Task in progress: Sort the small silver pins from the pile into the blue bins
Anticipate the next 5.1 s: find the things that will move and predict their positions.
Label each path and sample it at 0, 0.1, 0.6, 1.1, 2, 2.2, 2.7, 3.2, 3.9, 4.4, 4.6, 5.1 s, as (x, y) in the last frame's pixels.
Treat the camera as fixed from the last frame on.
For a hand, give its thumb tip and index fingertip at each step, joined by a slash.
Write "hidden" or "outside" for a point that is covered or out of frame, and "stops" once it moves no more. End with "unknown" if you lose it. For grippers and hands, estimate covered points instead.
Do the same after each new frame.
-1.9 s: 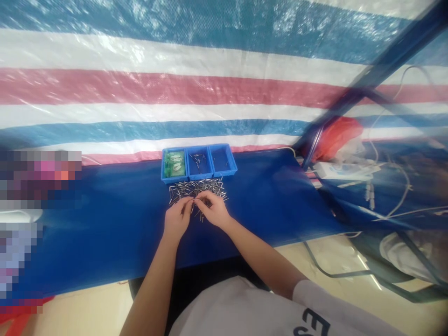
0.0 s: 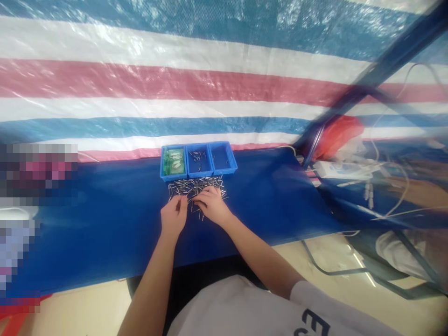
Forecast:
left hand: (185, 199)/(186, 200) (185, 199)/(187, 200) (192, 202)/(192, 197) (189, 200)/(190, 199) (191, 202)/(190, 197) (191, 202)/(190, 197) (194, 204)/(193, 197) (190, 202)/(193, 197) stops

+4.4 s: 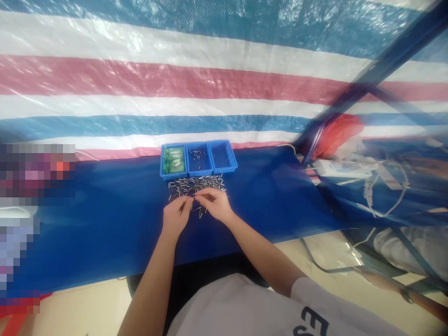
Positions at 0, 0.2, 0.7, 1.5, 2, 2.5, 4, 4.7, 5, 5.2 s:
small silver pin: (194, 197) (193, 196) (193, 196) (193, 195) (209, 170) hidden hidden hidden hidden hidden
right hand: (196, 198)/(196, 195) (196, 197)/(196, 195) (196, 197)/(196, 195) (196, 197)/(196, 195) (215, 179)/(214, 171) (196, 201)/(193, 199) (200, 193)/(195, 194) (200, 199)/(194, 198) stops

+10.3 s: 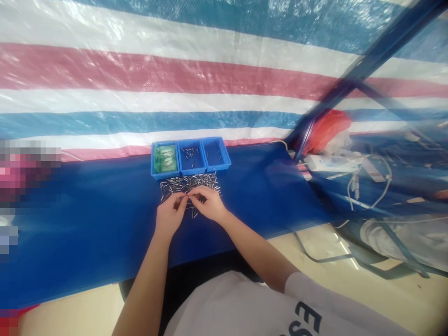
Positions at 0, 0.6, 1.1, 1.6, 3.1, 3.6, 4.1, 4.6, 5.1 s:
small silver pin: (188, 194) (188, 194) (187, 195) (186, 196) (200, 187) (207, 174) hidden hidden hidden
right hand: (192, 197)/(188, 197) (192, 197)/(188, 197) (191, 197)/(187, 197) (191, 199)/(187, 197) (202, 184)/(203, 185) (211, 176)/(209, 174) (200, 188)/(196, 186) stops

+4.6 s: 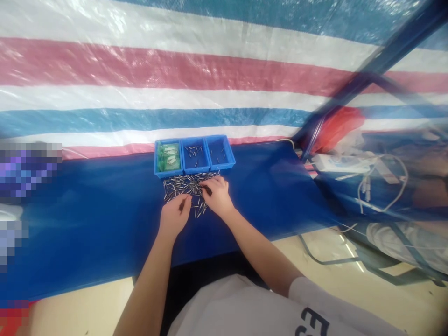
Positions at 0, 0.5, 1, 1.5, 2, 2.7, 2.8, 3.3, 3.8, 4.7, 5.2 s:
small silver pin: hidden hidden (199, 182) (198, 186) (193, 192) stops
right hand: (204, 189)/(200, 186) (205, 190)/(199, 186) (206, 185)/(198, 182) (205, 187)/(197, 187) (198, 192)/(196, 192) (196, 194)/(197, 190) (196, 193)/(198, 189) (196, 194)/(196, 190) (200, 191)/(198, 188) (198, 192)/(195, 188) (198, 194)/(197, 189)

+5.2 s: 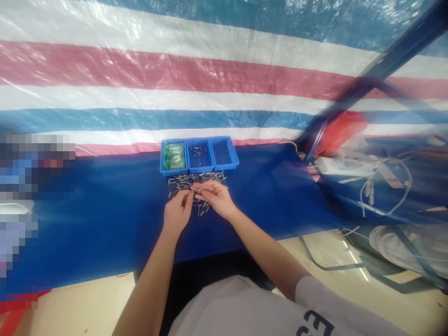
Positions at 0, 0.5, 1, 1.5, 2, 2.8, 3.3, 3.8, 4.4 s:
right hand: (202, 191)/(201, 187) (202, 191)/(200, 189) (201, 191)/(198, 189) (200, 191)/(199, 190) (200, 192)/(199, 190) (198, 195)/(196, 193) stops

